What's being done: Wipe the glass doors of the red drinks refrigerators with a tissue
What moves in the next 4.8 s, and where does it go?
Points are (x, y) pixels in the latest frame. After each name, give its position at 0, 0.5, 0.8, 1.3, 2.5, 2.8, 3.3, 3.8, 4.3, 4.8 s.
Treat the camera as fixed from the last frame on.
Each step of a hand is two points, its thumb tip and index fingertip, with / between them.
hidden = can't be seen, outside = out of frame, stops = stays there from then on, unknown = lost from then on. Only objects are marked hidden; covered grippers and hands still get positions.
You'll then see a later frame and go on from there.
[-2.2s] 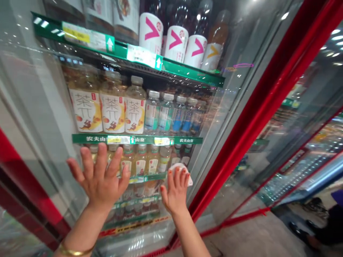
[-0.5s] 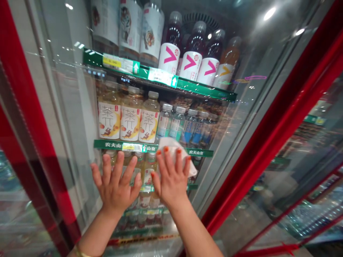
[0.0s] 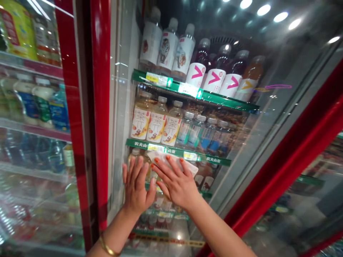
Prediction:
white tissue: (173, 163) (164, 163) (222, 110) (187, 119) (214, 191) (190, 180) (190, 190) (197, 191) (204, 184) (226, 181)
left hand: (151, 177)/(145, 166) (138, 184)/(128, 173) (140, 183)/(132, 174) (136, 185)/(126, 174) (167, 171)/(172, 158) stops
right hand: (168, 174)/(161, 158) (156, 177)/(146, 162) (196, 127)/(208, 102) (171, 140)/(177, 117) (196, 192)/(208, 183) (184, 193)/(193, 177) (177, 193)/(183, 181) (184, 192)/(193, 182) (191, 187)/(203, 175) (207, 184)/(224, 173)

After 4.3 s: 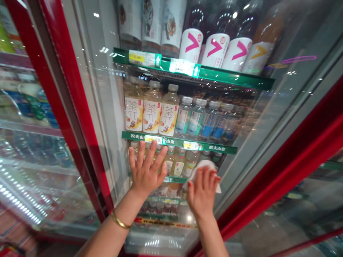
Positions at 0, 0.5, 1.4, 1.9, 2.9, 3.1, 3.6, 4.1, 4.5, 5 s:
white tissue: (205, 173) (231, 169) (229, 176) (247, 158) (222, 144) (172, 181) (142, 175) (129, 173) (236, 160) (221, 163)
left hand: (164, 161)/(166, 148) (164, 161)/(166, 148) (161, 162)/(164, 149) (164, 161)/(166, 149) (150, 169)/(139, 157) (136, 179)/(123, 168) (129, 190)/(112, 175) (121, 201)/(105, 181) (147, 177)/(140, 165) (159, 171)/(158, 159)
right hand: (192, 177)/(203, 164) (209, 173)/(228, 161) (207, 176)/(222, 166) (213, 166)/(235, 156) (195, 155)/(213, 141) (161, 190)/(155, 177) (136, 188)/(127, 176) (123, 187)/(114, 175) (211, 170)/(232, 160) (199, 175)/(219, 167)

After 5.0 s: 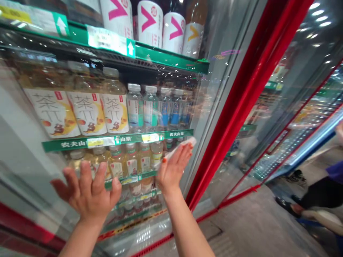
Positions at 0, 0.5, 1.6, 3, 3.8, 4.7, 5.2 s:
white tissue: (180, 148) (150, 158) (167, 169) (154, 168) (115, 149) (123, 124) (180, 130)
left hand: (116, 178)/(104, 168) (116, 178)/(104, 166) (117, 177)/(104, 167) (117, 177)/(96, 171) (91, 198)/(53, 190) (85, 207)/(44, 201) (106, 173)/(83, 161)
right hand: (163, 166)/(177, 153) (142, 177)/(145, 161) (158, 175)/(163, 162) (147, 178)/(145, 165) (109, 173)/(91, 159) (106, 155)/(90, 132) (163, 147)/(179, 131)

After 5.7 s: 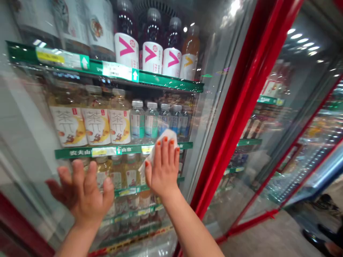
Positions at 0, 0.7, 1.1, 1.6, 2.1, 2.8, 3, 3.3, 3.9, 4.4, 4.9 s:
white tissue: (165, 146) (171, 185) (140, 191) (129, 192) (138, 198) (173, 181) (125, 173) (186, 141) (167, 120) (101, 105) (71, 123)
left hand: (112, 179)/(94, 166) (110, 182)/(96, 166) (107, 185)/(93, 170) (98, 189)/(84, 174) unknown
right hand: (153, 165)/(163, 148) (158, 189)/(167, 177) (130, 201)/(135, 187) (123, 203)/(125, 186) (132, 205)/(141, 190) (156, 184)/(172, 177) (119, 189)/(118, 173) (162, 153)/(183, 139) (151, 140)/(167, 118) (100, 142)/(78, 108) (83, 152)/(48, 120)

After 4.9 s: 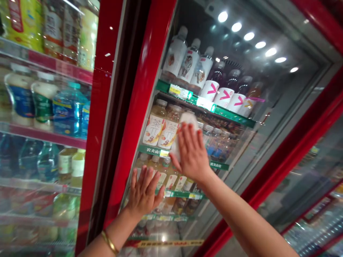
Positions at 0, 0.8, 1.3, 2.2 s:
white tissue: (185, 134) (208, 114) (252, 161) (237, 193)
right hand: (176, 154)/(187, 133) (184, 129)/(204, 102) (228, 163)/(256, 158) (215, 193)/(238, 193)

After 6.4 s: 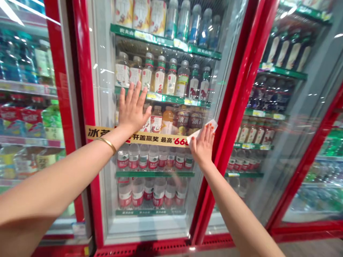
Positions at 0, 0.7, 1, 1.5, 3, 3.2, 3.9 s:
white tissue: (203, 132) (204, 135) (172, 140) (172, 154) (147, 141) (123, 125) (163, 139)
left hand: (151, 108)/(147, 86) (150, 113)/(147, 90) (148, 147)/(148, 133) (145, 159)/(145, 146) (127, 167)/(116, 155) (126, 169)/(112, 158) (125, 169)/(111, 158)
right hand: (193, 137)/(205, 125) (191, 142)/(201, 130) (164, 151)/(163, 137) (166, 165)/(166, 152) (141, 154)/(130, 141) (119, 142)/(111, 126) (155, 150)/(155, 136)

